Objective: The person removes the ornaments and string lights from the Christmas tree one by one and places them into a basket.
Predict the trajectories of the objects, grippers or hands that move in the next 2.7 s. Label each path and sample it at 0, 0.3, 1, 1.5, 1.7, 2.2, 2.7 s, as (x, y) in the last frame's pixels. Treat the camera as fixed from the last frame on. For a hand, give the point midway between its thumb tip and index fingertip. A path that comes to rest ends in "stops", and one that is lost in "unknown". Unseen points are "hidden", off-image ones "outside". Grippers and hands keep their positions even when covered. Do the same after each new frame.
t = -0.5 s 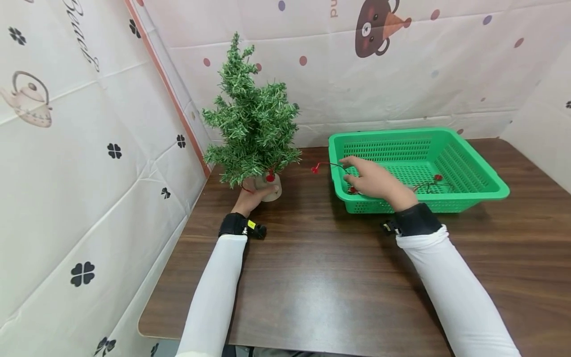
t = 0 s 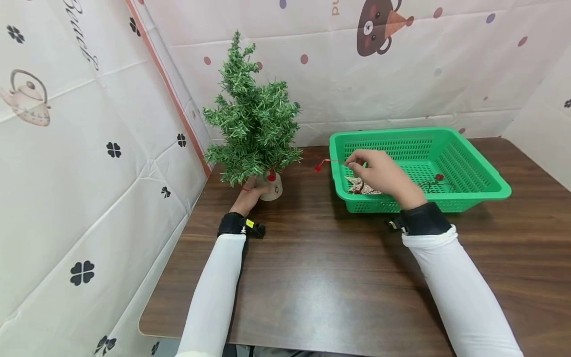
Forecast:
small artificial Christmas tree: (252, 126) (253, 125) (257, 124) stops
red string lights: (350, 166) (365, 146) (378, 139) (395, 132) (394, 143) (404, 143) (419, 155)
dark red ball ornament: hidden hidden (370, 197) (379, 195) (365, 207) (376, 207) (392, 209)
right hand: (351, 166) (365, 141) (382, 131) (405, 122) (408, 130) (421, 129) (451, 129)

